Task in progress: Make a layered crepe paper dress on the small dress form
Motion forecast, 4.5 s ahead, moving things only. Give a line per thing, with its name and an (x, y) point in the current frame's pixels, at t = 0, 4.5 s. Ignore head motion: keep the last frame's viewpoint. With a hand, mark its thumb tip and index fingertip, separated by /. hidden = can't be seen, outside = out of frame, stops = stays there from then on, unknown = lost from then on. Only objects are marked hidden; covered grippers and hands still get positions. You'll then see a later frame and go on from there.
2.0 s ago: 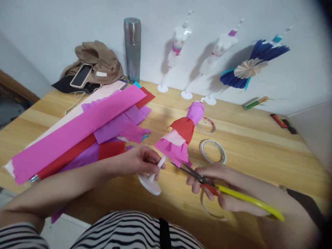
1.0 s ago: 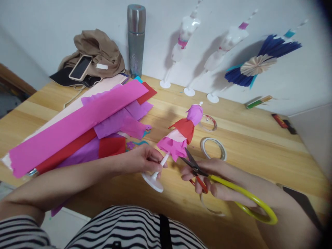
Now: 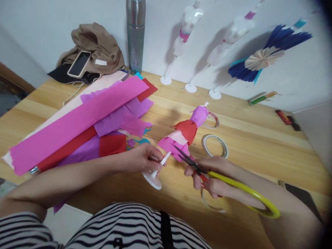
left hand: (161, 171)/(155, 173) (163, 177)/(155, 175)
right hand: (199, 184)/(188, 177) (207, 197)/(187, 183)

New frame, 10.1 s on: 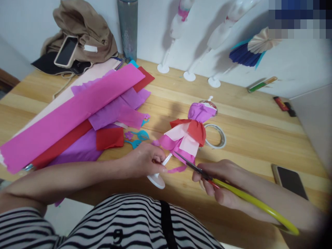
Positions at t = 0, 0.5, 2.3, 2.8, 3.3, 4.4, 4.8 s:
right hand: (202, 193)/(197, 186) (217, 199)/(202, 187) unknown

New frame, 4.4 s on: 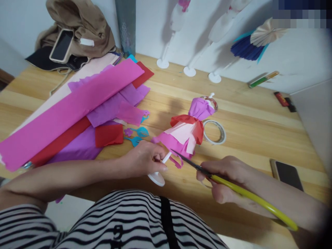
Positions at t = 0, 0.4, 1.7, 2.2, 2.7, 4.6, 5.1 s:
small dress form with layered pink, red and purple paper dress: (185, 133) (185, 134) (187, 135) (188, 135) (187, 136) (181, 126) (178, 98)
scissors with red and yellow handles: (212, 177) (212, 177) hidden hidden (206, 176) hidden (204, 175)
left hand: (162, 168)/(156, 166) (163, 168)/(156, 165) (163, 168)/(156, 166) (164, 171)/(157, 168) (164, 172)/(155, 167) (170, 165)/(164, 163) (171, 145)/(165, 139)

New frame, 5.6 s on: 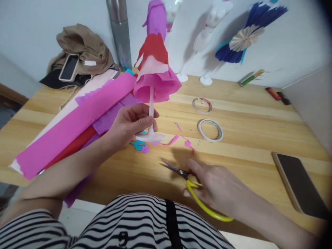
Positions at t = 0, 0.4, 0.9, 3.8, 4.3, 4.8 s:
small dress form with layered pink, red and purple paper dress: (154, 67) (150, 41) outside (195, 123) (185, 104) (250, 68)
scissors with red and yellow handles: (189, 180) (161, 172) stops
left hand: (158, 119)/(156, 117) (155, 113)/(154, 111) (155, 68)/(162, 76) (181, 182)/(174, 170) (177, 150)/(172, 143) (221, 152)/(200, 137)
right hand: (187, 181)/(182, 169) (172, 178)/(159, 173) (200, 168)/(198, 179) unknown

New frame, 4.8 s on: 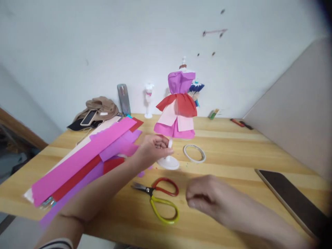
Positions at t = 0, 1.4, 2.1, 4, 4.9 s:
small dress form with layered pink, red and purple paper dress: (176, 114) (166, 117) (166, 119) (157, 119) (161, 137)
scissors with red and yellow handles: (157, 196) (157, 196) (157, 196) (163, 178) (168, 186)
left hand: (179, 155)/(170, 149) (173, 145)/(166, 146) (173, 146)/(167, 149) (163, 138)/(163, 139) (167, 149)/(166, 155)
right hand: (190, 202)/(198, 213) (169, 130)/(171, 139) (166, 132)/(167, 142) (183, 174)/(167, 174) (183, 180)/(184, 180)

